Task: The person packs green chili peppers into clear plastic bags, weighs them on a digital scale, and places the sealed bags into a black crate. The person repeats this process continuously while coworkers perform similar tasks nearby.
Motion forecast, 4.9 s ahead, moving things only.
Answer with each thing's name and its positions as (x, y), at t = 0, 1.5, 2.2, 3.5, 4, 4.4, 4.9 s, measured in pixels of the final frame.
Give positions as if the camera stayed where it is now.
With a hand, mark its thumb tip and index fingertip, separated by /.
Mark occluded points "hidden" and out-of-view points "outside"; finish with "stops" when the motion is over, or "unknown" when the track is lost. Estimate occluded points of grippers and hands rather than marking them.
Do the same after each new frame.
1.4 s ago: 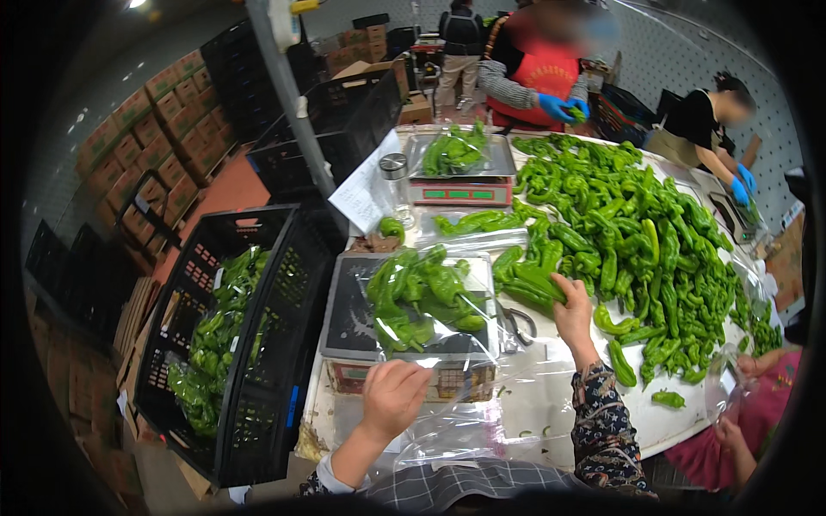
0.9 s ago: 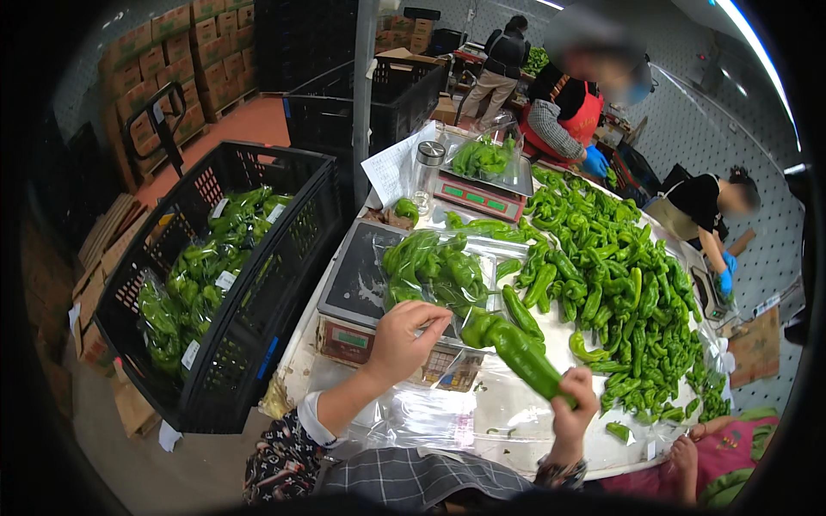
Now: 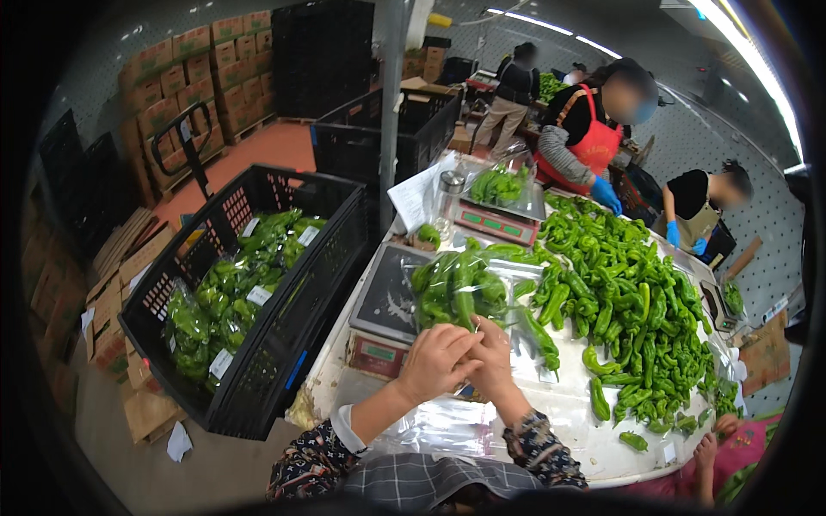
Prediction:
clear plastic bag of green peppers: (460, 289) (469, 278) (465, 294) (463, 307) (448, 318) (465, 310) (453, 277)
long green pepper: (463, 292) (461, 270) (466, 296) (453, 307) (446, 319) hidden hidden
left hand: (475, 362)/(479, 343) (410, 291)/(413, 267) (414, 352)/(409, 317) (386, 305)/(393, 315) (379, 353)/(400, 338) (427, 322)/(425, 285) (442, 313)/(406, 238)
right hand: (463, 352)/(460, 333) (545, 292)/(544, 302) (419, 372)/(418, 366) (526, 330)/(524, 343) (510, 373)/(499, 361) (511, 325)/(513, 321) (555, 244)/(541, 234)

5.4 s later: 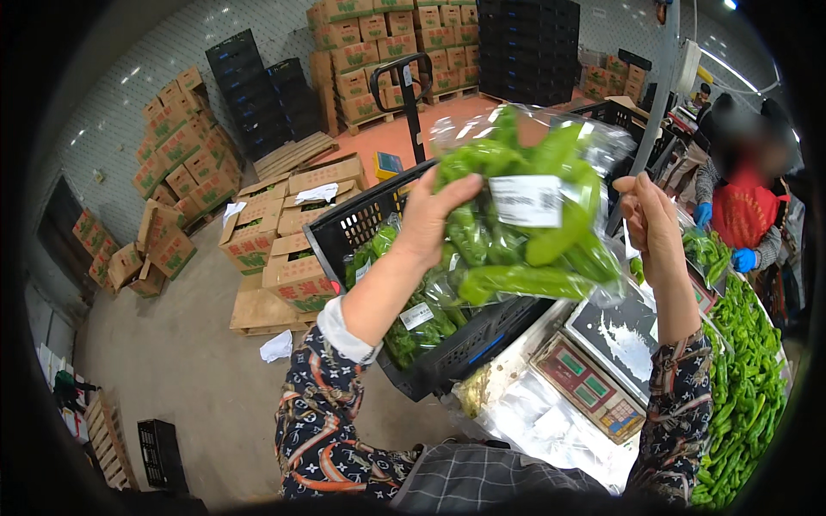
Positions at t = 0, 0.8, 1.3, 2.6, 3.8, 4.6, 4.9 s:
clear plastic bag of green peppers: (529, 213) (543, 216) (541, 212) (550, 208) stops
clear plastic bag with white label: hidden hidden hidden (671, 455) (625, 475) (660, 397) (679, 426)
left hand: (476, 179)/(474, 163) (533, 214)/(507, 220) (528, 221)/(514, 193) (621, 475)/(622, 467) (612, 428)/(623, 430) (608, 393)/(609, 375) (643, 419)/(653, 409)
right hand: (640, 177)/(619, 189) (662, 306)/(657, 314) (698, 489)/(694, 480) (656, 473)/(652, 476) unknown

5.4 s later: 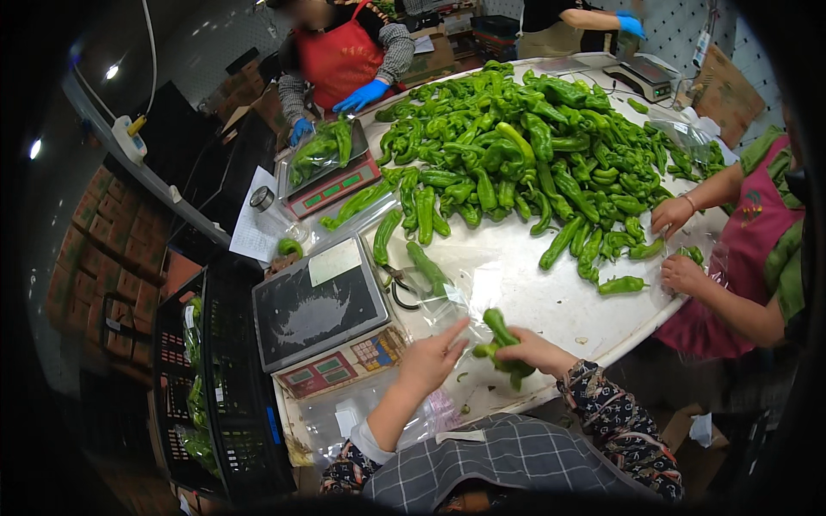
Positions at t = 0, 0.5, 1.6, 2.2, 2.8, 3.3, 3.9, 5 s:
clear plastic bag with white label: (449, 299) (449, 312) (471, 325) (432, 320) (385, 334) (416, 317) (472, 320) (471, 317)
pair of green peppers, one pale and curved: (502, 347) (497, 378) (548, 307) (575, 313) (575, 313) (575, 313) (575, 313) (561, 318)
long tapered green pepper: (429, 270) (429, 270) (429, 270) (429, 270) (429, 270) (465, 247) (480, 332) (475, 301)
left hand: (462, 342)/(463, 319) (437, 345)/(437, 323) (451, 355)/(450, 355) (462, 377)/(469, 353) (366, 399)/(366, 385) (386, 369)/(385, 355) (459, 339)/(459, 329) (459, 344)/(459, 334)
right hand: (496, 355)/(495, 347) (505, 395)/(504, 365) (551, 323)/(560, 307) (454, 339)/(451, 306) (472, 350)/(457, 351) (481, 276)/(481, 256) (503, 362)/(489, 333) (565, 353)/(560, 328)

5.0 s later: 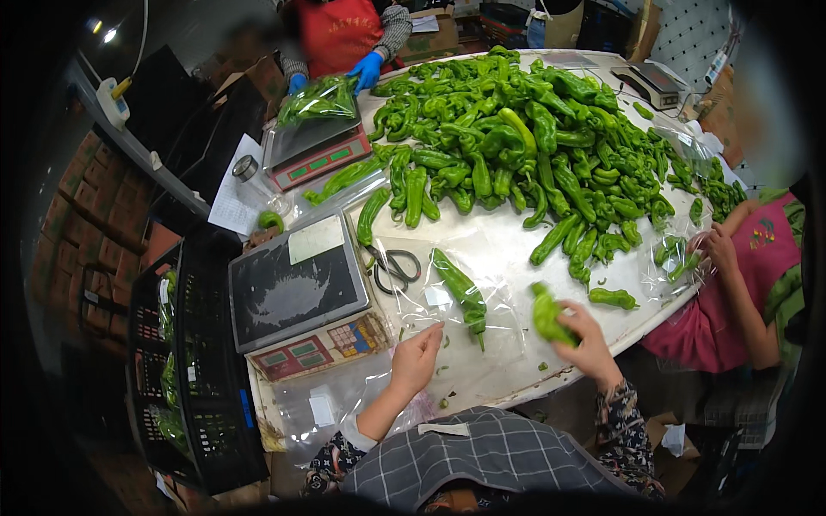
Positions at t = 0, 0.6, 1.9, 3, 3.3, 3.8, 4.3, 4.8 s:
clear plastic bag with white label: (454, 307) (451, 301) (456, 308) (454, 304) (447, 296) (438, 291) (441, 288) (443, 297)
pair of green peppers, one pale and curved: (551, 317) (437, 295) (447, 304) (442, 304) (436, 302) hidden hidden hidden
long tapered green pepper: (461, 292) (446, 266) (454, 273) (448, 272) (445, 275) hidden hidden hidden
handful of green peppers: hidden hidden (589, 294) (584, 310) (557, 343) (452, 293) (437, 296) hidden
left hand: (440, 335)/(441, 324) (431, 340)/(435, 325) (426, 341)/(431, 333) (431, 343)/(437, 335) (437, 335)/(440, 326) (447, 342)/(452, 318) (439, 348)/(445, 329) (415, 341)/(420, 326)
right hand: (551, 353)/(547, 327) (453, 329)/(449, 312) (596, 274)/(621, 262) (578, 314)/(592, 277) (550, 346)/(535, 308) (444, 286)/(445, 255) (433, 279)/(442, 244) (543, 236)/(566, 225)

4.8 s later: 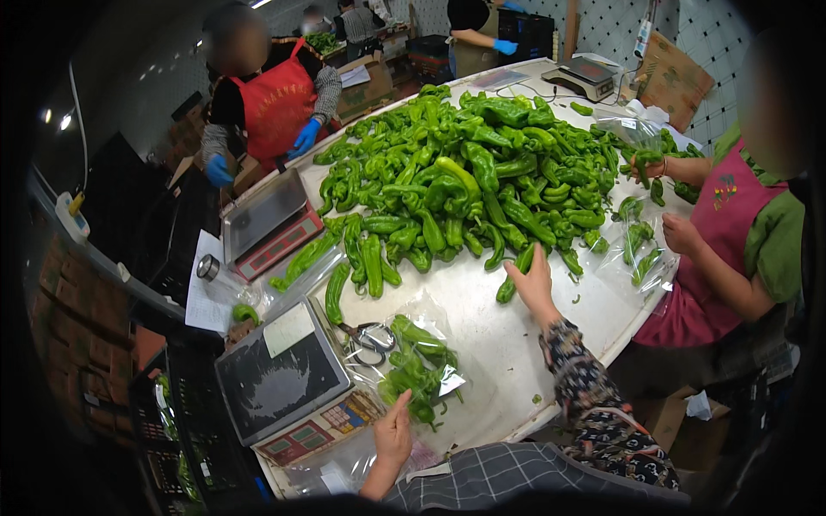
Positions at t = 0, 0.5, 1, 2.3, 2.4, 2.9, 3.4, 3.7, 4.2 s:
slender green pepper: (515, 275) (544, 325) (446, 389) (438, 382) (437, 382) hidden hidden hidden hidden
pair of thick green peppers: hidden hidden hidden (534, 319) (524, 321) (506, 412) (452, 398) (456, 406) (444, 384)
left hand: (403, 408)/(405, 393) (410, 410)/(414, 393) (436, 400)/(435, 380) (414, 408)/(420, 395) (415, 409)/(420, 396) (418, 395)/(427, 381) (446, 399)/(441, 377) (455, 410)/(452, 390) (450, 412)/(448, 391)
right hand: (505, 273)/(526, 255) (553, 351)/(549, 317) (465, 405)/(441, 378) (545, 344)/(547, 297) (541, 345)/(543, 297) (527, 417)/(499, 372) (461, 407)/(456, 368) (425, 382)/(416, 343) (470, 422)/(468, 401)

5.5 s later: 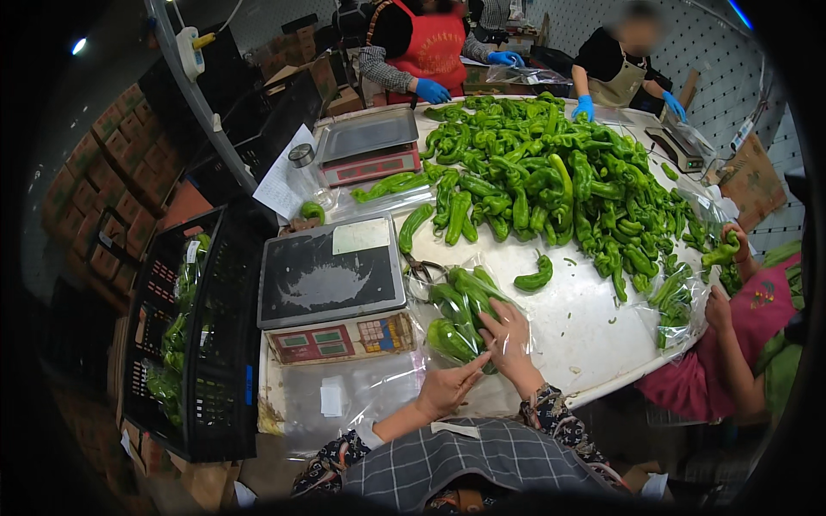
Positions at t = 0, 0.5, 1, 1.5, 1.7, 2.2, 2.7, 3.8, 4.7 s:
clear plastic bag with white label: (470, 316) (468, 314) (458, 330) (459, 323) (402, 281) (318, 260) (311, 266) (320, 256) (317, 259)
left hand: (476, 374)/(484, 355) (467, 371)/(474, 351) (458, 392)/(471, 366) (403, 399)/(414, 384) (386, 394)/(395, 378) (362, 375)/(367, 361) (350, 362)/(342, 345) (329, 328)/(306, 294) (348, 358)/(327, 334)
right hand: (488, 333)/(486, 317) (477, 368)/(480, 351) (471, 367)/(477, 334) (497, 261)/(485, 253) (432, 191)/(424, 186) (363, 253)/(365, 243) (371, 320)/(366, 311) (344, 282)/(346, 266) (385, 301)/(375, 285)

